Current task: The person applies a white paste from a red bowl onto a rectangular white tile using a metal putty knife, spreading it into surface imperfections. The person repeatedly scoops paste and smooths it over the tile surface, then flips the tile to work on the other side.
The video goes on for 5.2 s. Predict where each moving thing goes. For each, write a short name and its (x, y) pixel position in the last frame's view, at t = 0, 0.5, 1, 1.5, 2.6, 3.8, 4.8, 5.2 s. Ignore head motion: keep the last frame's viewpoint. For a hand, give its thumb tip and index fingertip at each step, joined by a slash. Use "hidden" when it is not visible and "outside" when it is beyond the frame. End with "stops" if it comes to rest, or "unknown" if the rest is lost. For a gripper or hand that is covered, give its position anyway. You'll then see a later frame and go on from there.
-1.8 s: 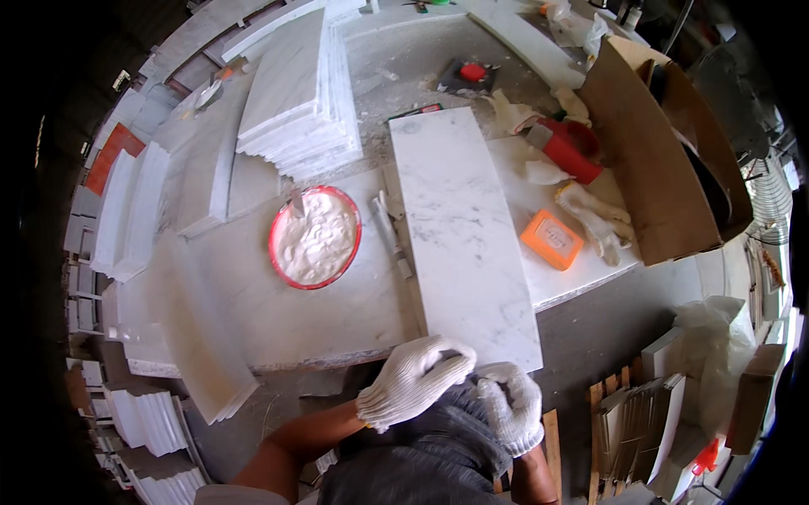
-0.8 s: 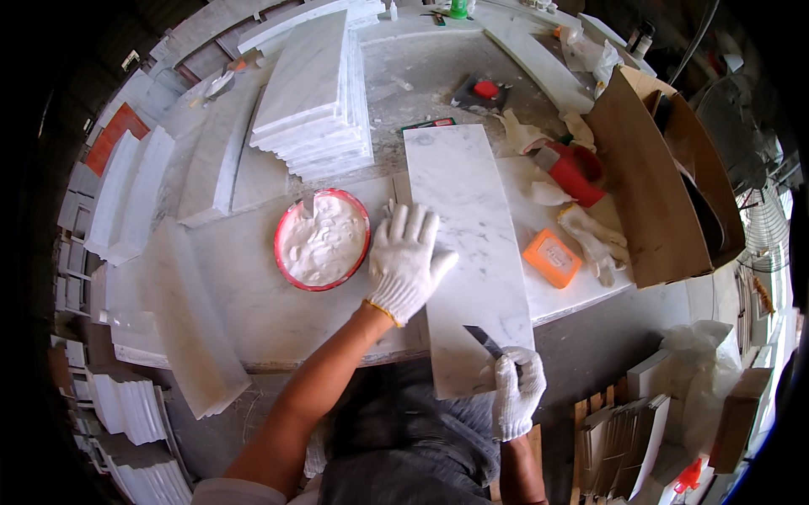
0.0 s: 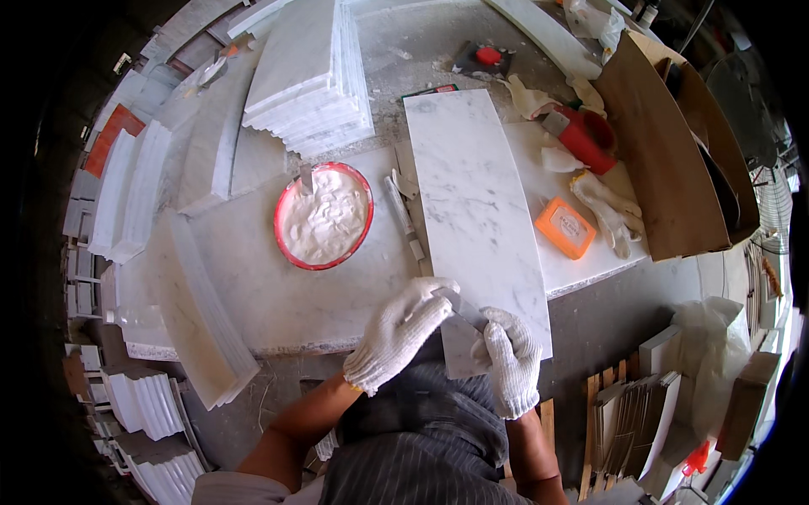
metal putty knife: (465, 311) (447, 326) (390, 336) (390, 333) (365, 253) (343, 238) stops
left hand: (447, 307)/(450, 286) (429, 318)/(437, 313) (393, 351)/(387, 352) (347, 315)/(351, 338) (348, 316)/(363, 331) (441, 347)/(436, 337) (442, 333)/(440, 330) (432, 329)/(432, 333)
right hand: (489, 326)/(481, 317) (455, 347)/(455, 330) (407, 367)/(408, 339) (407, 363)/(406, 338) (388, 258)/(382, 243) (537, 330)/(547, 312) (515, 336)/(528, 328) (524, 340)/(547, 303)

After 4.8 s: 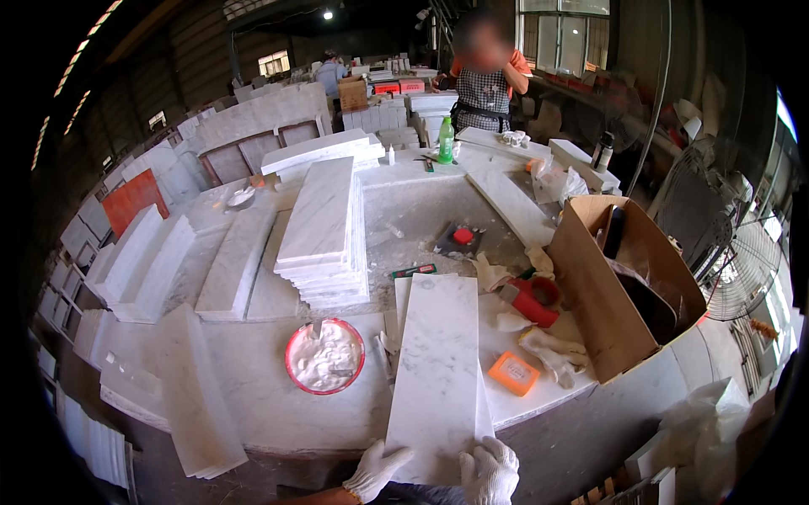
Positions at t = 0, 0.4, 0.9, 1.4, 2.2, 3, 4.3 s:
white marble tile with dark veins: (436, 376) (436, 377) (436, 377) (436, 379) (236, 370) (192, 389) (197, 390)
left hand: (412, 452)/(411, 452) (403, 446)/(404, 450) (397, 435)/(408, 439) (407, 448)/(403, 436) (230, 450)/(232, 439) (179, 431)/(184, 423) (453, 462)/(462, 432)
right hand: (468, 449)/(478, 442) (474, 450)/(492, 424) (461, 436)/(456, 424) (444, 449)/(449, 435) (332, 457)/(332, 435) (349, 438)/(346, 425) (470, 450)/(475, 431)

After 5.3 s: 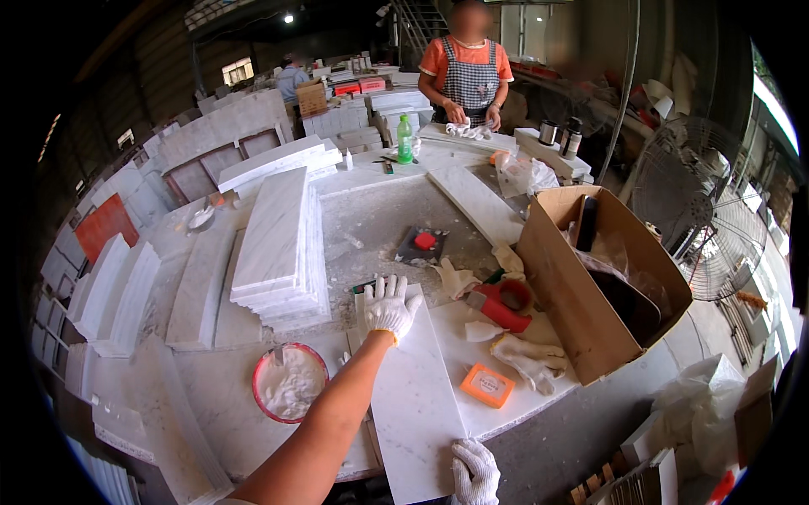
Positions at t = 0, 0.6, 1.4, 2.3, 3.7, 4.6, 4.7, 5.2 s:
left hand: (416, 298)/(401, 277) (435, 335)/(416, 311) (471, 504)/(484, 485) outside/(506, 495) outside/(476, 491) outside outside (441, 425)/(434, 388)
right hand: (459, 455)/(456, 441) (475, 443)/(475, 429) (462, 417)/(464, 415) (419, 502)/(415, 490) (409, 497)/(402, 480) (523, 457)/(515, 450) (514, 462)/(508, 454) (496, 487)/(491, 479)

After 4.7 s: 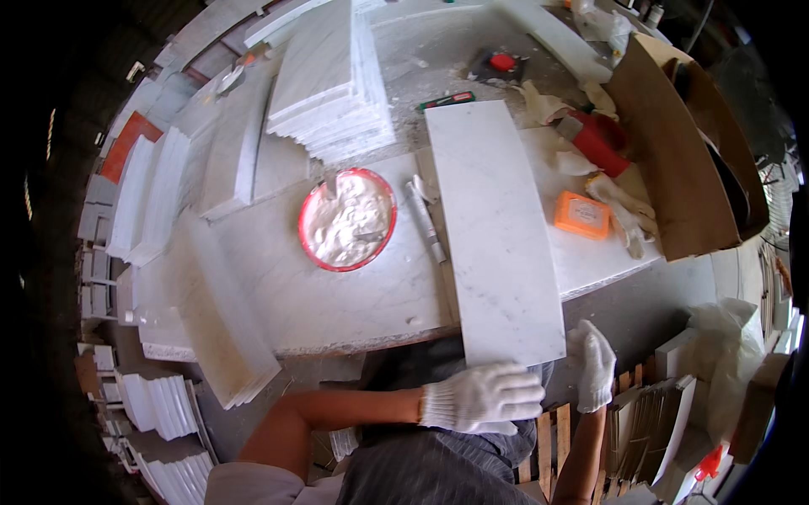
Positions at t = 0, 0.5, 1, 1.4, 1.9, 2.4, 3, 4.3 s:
left hand: (513, 432)/(542, 402) (524, 274)/(519, 226) (542, 267)/(547, 216) (520, 417)/(545, 385) (374, 321)/(366, 321) (355, 302)/(343, 289) (357, 308)/(347, 293) (351, 304)/(342, 290)
right hand: (594, 334)/(584, 323) (569, 363)/(561, 351) (589, 354)/(579, 340) (561, 242)/(560, 231) (537, 277)/(544, 262) (388, 248)/(387, 211) (411, 236)/(403, 223) (394, 235)/(392, 227)

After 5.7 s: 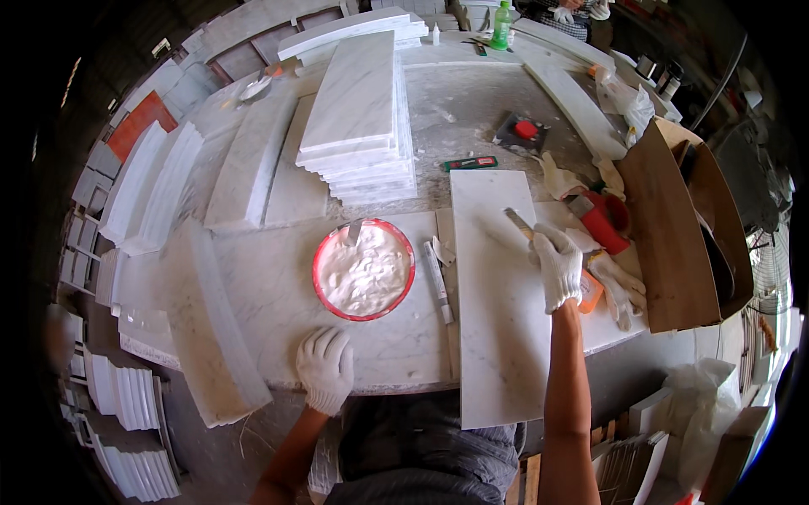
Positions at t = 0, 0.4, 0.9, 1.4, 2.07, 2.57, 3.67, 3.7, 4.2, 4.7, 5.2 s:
metal putty knife: (521, 223) (406, 259) (581, 350) (613, 324) (618, 303) (576, 301) (398, 301) (399, 301) (499, 273) (553, 252) (555, 249)
small white rag: (580, 240) (580, 240) (580, 240) (577, 243) (475, 256) (411, 344) (399, 351) stops
right hand: (537, 237)/(534, 230) (433, 268)/(434, 248) (577, 374)/(570, 355) (603, 334)/(597, 328) (625, 310)/(622, 301) (572, 322)/(566, 312) (418, 304)/(415, 293) (419, 304)/(415, 293) (519, 286)/(515, 275) (566, 267)/(563, 259) (571, 265)/(574, 254)

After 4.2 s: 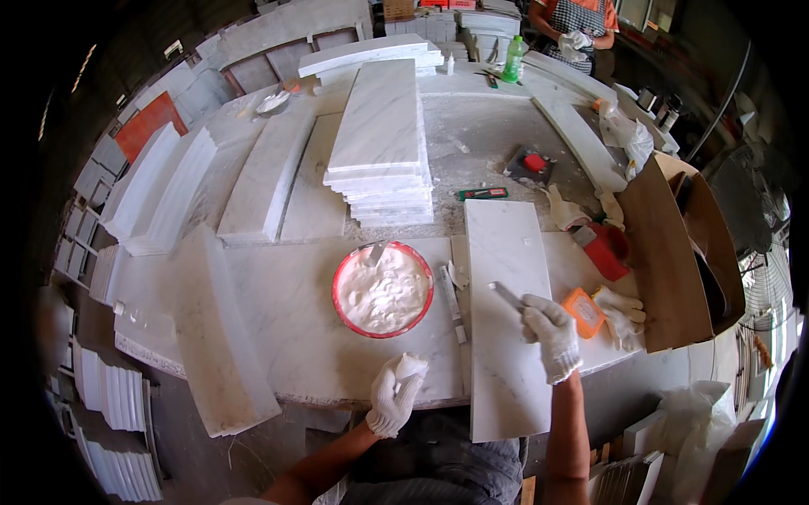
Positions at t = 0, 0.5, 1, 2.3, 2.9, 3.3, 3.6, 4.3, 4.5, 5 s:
metal putty knife: (509, 297) (558, 278) (560, 275) (604, 286) (587, 256) (550, 262) (539, 262) (544, 258) (545, 260) (565, 264)
orange plastic box: (582, 312) (582, 312) (582, 312) (585, 284) (564, 248) stops
small white rag: (410, 366) (412, 365) (415, 367) (508, 317) (506, 322) (510, 322) (509, 324) (509, 323) (509, 323) (512, 310)
left hand: (416, 376)/(410, 360) (418, 375)/(410, 357) (421, 375)/(415, 358) (512, 331)/(506, 316) (512, 335)/(504, 318) (515, 337)/(510, 320) (514, 338)/(508, 321) (514, 338)/(507, 320) (514, 338)/(508, 321) (511, 322)/(506, 306)
right hand: (528, 309)/(523, 299) (570, 293)/(567, 285) (574, 290)/(577, 280) (598, 304)/(596, 300) (590, 275)/(584, 270) (567, 275)/(563, 266) (554, 271)/(547, 267) (559, 270)/(556, 265) (561, 273)/(556, 266) (572, 280)/(572, 270)

